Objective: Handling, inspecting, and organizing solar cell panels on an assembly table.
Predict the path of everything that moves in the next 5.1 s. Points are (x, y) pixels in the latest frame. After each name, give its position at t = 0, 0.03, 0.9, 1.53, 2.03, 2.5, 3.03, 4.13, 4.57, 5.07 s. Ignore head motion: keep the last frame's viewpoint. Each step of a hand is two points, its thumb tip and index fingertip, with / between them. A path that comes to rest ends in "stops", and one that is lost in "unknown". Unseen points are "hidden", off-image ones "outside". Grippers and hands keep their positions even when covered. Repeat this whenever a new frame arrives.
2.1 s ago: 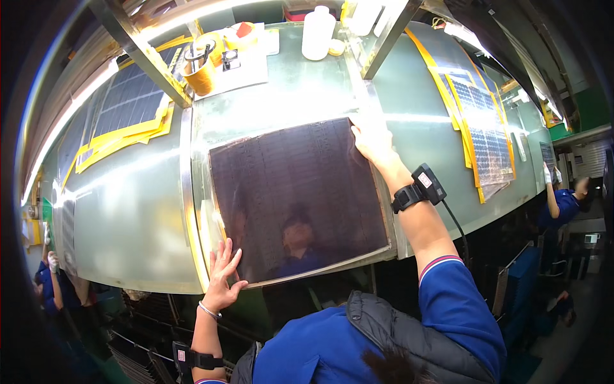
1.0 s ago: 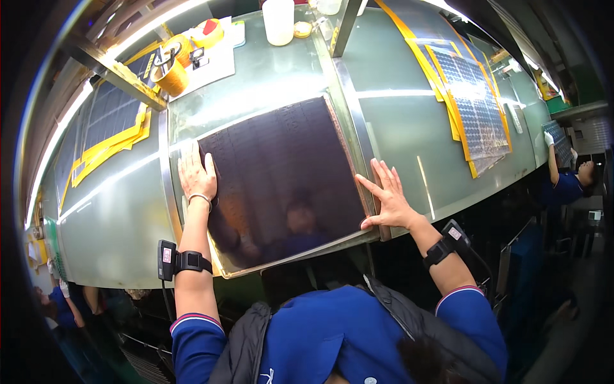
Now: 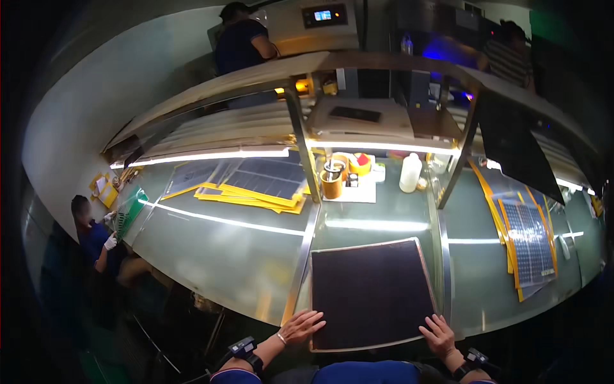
black glossy panel: (371, 296) (372, 297) (242, 82) (235, 83) (235, 83) hidden hidden hidden hidden hidden
transparent film with black grid pattern: (518, 149) (518, 149) (518, 149) (520, 153) (528, 190) (462, 374) (338, 326) (264, 262) (314, 272) (314, 272)
blue board: (518, 149) (518, 149) (518, 149) (520, 153) (528, 190) (462, 374) (338, 326) (264, 262) (314, 272) (314, 272)
left hand: (313, 332)/(325, 325) (313, 327)/(325, 319) (218, 100)/(227, 96) (353, 330)/(355, 321) (374, 327)/(374, 317) (413, 349)/(423, 355) (309, 325)/(310, 316) (265, 277)/(257, 263) (317, 297)/(312, 279) (355, 309)/(351, 292)
right hand: (427, 334)/(423, 328) (428, 331)/(424, 327) (480, 321)/(490, 312) (537, 179)/(526, 170) (537, 245)/(535, 238) outside outside outside outside outside

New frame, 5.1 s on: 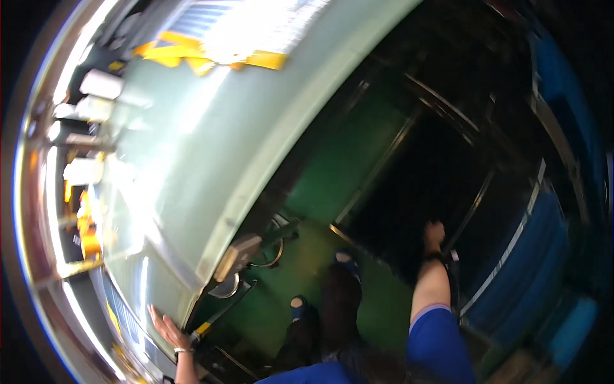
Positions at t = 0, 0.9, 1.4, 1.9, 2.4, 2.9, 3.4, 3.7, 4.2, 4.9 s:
transparent film with black grid pattern: (129, 331) (129, 331) (152, 358) (157, 353) (157, 347) (161, 347) (140, 351) (140, 351) (155, 343) (156, 342)
blue board: (129, 331) (129, 331) (152, 358) (157, 353) (157, 347) (161, 347) (140, 351) (140, 351) (155, 342) (160, 341)
blue board: hidden hidden (149, 248) (166, 260) (155, 276) (148, 292) (140, 295) (131, 293) (127, 301) (122, 318)
left hand: (164, 318)/(152, 307) (179, 334)/(168, 325) (201, 383)/(205, 383) (202, 377)/(204, 373) (205, 382)/(205, 375) outside (179, 355)/(181, 348) (176, 354)/(176, 345) (224, 383)/(209, 377) (176, 346)/(164, 338)

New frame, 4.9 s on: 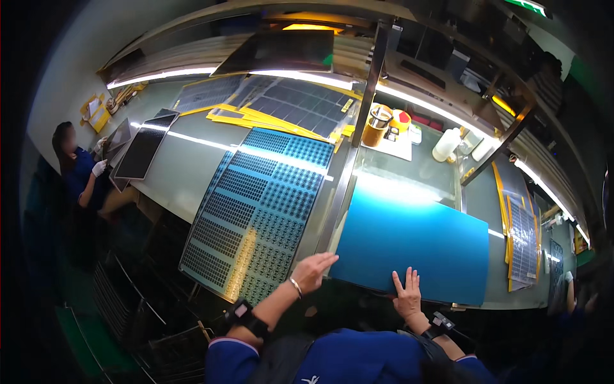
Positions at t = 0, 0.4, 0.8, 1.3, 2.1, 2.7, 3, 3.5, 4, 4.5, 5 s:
transparent film with black grid pattern: (257, 206) (257, 206) (257, 206) (257, 206) (254, 214) (256, 213) (257, 214) (245, 208) (200, 196) (331, 247) (356, 272)
blue board: (413, 242) (420, 250) (427, 255) (456, 228) (413, 239) (422, 248) stops
left hand: (320, 268)/(336, 256) (350, 255)/(332, 239) (351, 269)/(346, 264) (385, 235)/(372, 235) (282, 315)/(276, 291) (278, 315)/(279, 299) (279, 314)/(279, 305) (245, 295)/(243, 291) (290, 247)/(279, 232) (217, 289)/(250, 284) (243, 296)/(245, 282)
right hand: (391, 296)/(395, 274) (392, 299)/(410, 273) (412, 304)/(418, 288) (505, 214)/(505, 214) (423, 259)/(435, 233) (301, 227)/(293, 209) (313, 237)/(294, 213) (314, 233)/(296, 220) (260, 135)/(253, 138) (348, 302)/(335, 297) (425, 313)/(436, 317)

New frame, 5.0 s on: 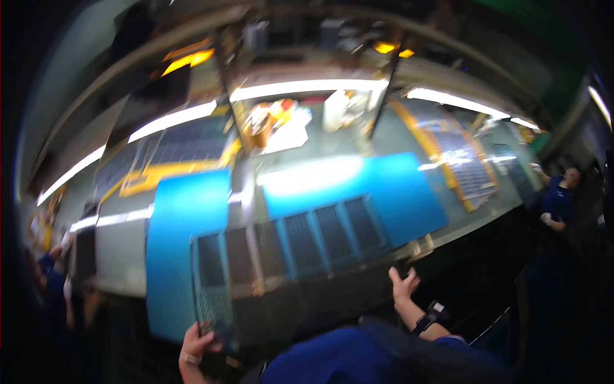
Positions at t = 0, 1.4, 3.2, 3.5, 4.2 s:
transparent film with black grid pattern: (293, 269) (284, 241) stops

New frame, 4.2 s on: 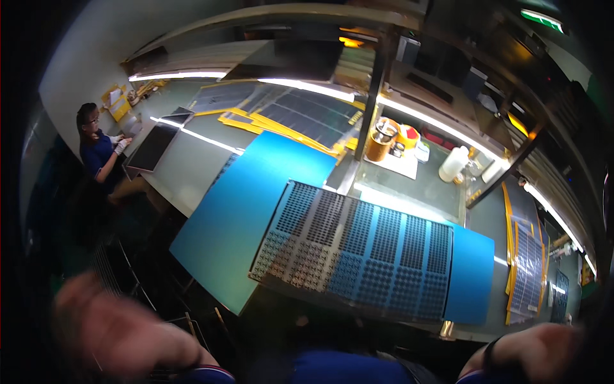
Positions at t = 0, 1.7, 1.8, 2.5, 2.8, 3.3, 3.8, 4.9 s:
transparent film with black grid pattern: (353, 254) (344, 280) (374, 269) (413, 255) (414, 253) (415, 252) (416, 259) (471, 247)
left hand: (94, 332)/(71, 295) (250, 307)/(251, 300) (270, 297)/(272, 288) (332, 282)/(346, 267) stops
right hand: (550, 304)/(567, 291) (428, 318)/(432, 307) (449, 314)/(454, 303) (492, 305)/(494, 299) (493, 304)/(495, 298) (493, 304)/(496, 298) (494, 305)/(497, 298) (484, 251)/(486, 244)

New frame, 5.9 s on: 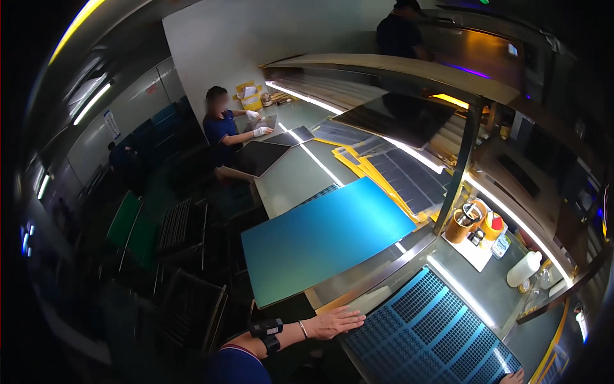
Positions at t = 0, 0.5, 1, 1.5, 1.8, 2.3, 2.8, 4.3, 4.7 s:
transparent film with black grid pattern: (432, 341) (432, 341) (432, 341) (432, 341) (432, 341) (432, 341) (432, 341) (432, 341) (458, 378)
blue board: (432, 341) (432, 341) (432, 341) (432, 341) (432, 341) (432, 341) (432, 341) (432, 341) (439, 358)
left hand: (347, 331)/(363, 322) (413, 359)/(425, 347) (433, 286)/(429, 268) (428, 287)/(427, 270) (425, 285)/(425, 271) (424, 284)/(424, 272) (421, 283)/(423, 269) (379, 327)/(386, 304) (364, 325)/(364, 311)
right hand: (511, 374)/(519, 369) (508, 374)/(514, 374) (513, 371)/(517, 373) outside outside outside outside outside outside

